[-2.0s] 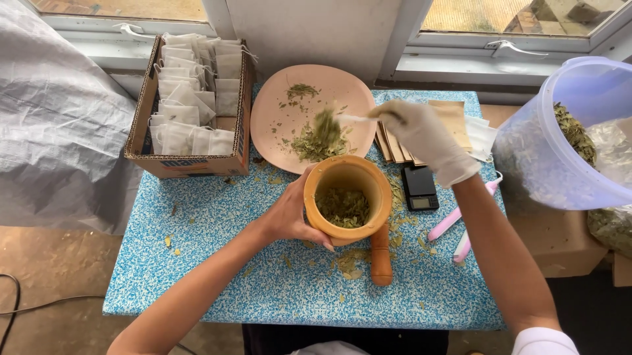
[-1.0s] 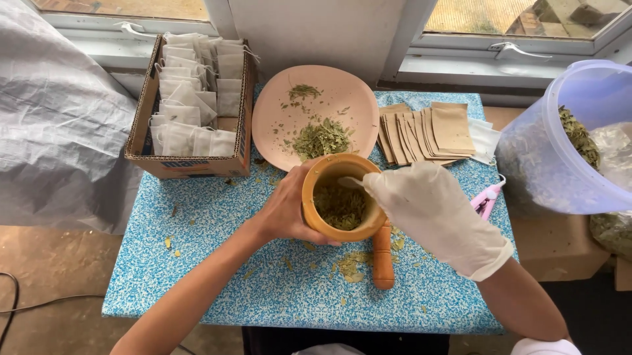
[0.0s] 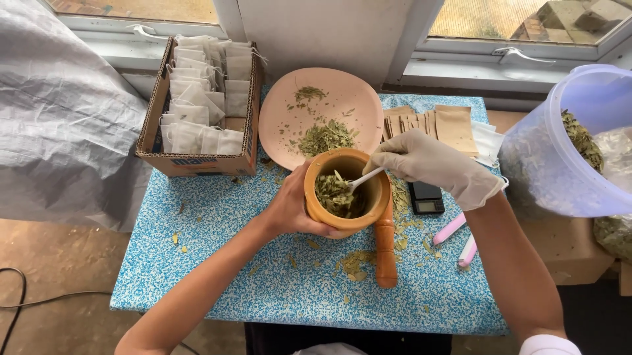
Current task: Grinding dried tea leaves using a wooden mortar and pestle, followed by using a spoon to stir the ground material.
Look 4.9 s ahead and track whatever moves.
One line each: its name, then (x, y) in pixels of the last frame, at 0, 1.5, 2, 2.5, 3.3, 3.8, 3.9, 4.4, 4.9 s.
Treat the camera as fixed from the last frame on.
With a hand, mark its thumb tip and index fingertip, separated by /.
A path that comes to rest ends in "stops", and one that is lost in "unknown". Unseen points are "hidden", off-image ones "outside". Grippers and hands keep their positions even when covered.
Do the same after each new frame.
white plastic spoon: (362, 179) (350, 167) (345, 206) (354, 186) (362, 189) (370, 173) (374, 164) (358, 128) (335, 184)
right hand: (373, 157)/(369, 173) (381, 179)/(367, 170) (362, 199)/(363, 207) (378, 192)/(385, 196) (377, 167)/(367, 174) (387, 151)/(379, 168) (392, 143)/(385, 160) (381, 123)/(370, 118) (355, 190)/(349, 189)

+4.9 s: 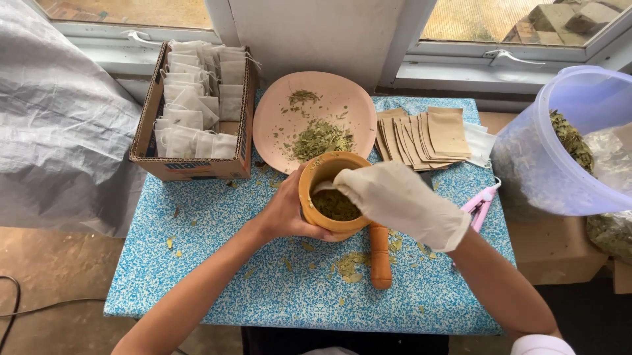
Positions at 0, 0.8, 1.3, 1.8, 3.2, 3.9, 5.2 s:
white plastic spoon: (328, 185) (342, 207) (352, 184) (365, 121) (355, 213) (350, 186) (351, 109)
left hand: (335, 240)/(328, 155) (337, 238)/(328, 151) (337, 239)/(329, 154) (335, 236)/(328, 153) (345, 250)/(336, 166) (340, 242)/(327, 158) (331, 238)/(327, 158)
right hand: (347, 191)/(341, 190) (353, 186)/(353, 204) (366, 156)/(379, 178) (393, 113)/(384, 120) (370, 202)/(369, 216) (367, 161)/(358, 181) (388, 130)/(367, 114)

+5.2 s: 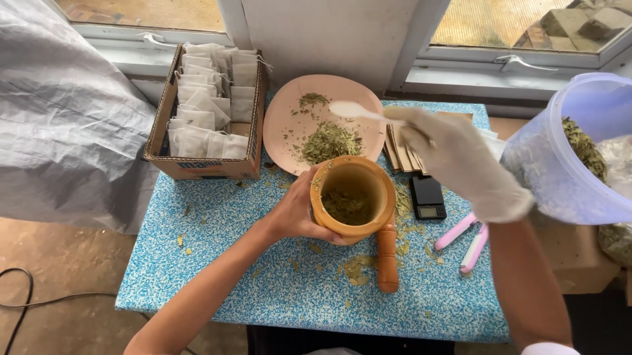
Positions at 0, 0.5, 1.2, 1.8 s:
white plastic spoon: (365, 113) (346, 208) (357, 207) (359, 201)
right hand: (401, 135)/(381, 118) (367, 202)/(362, 203) (377, 218)/(389, 220) (377, 187)/(369, 201)

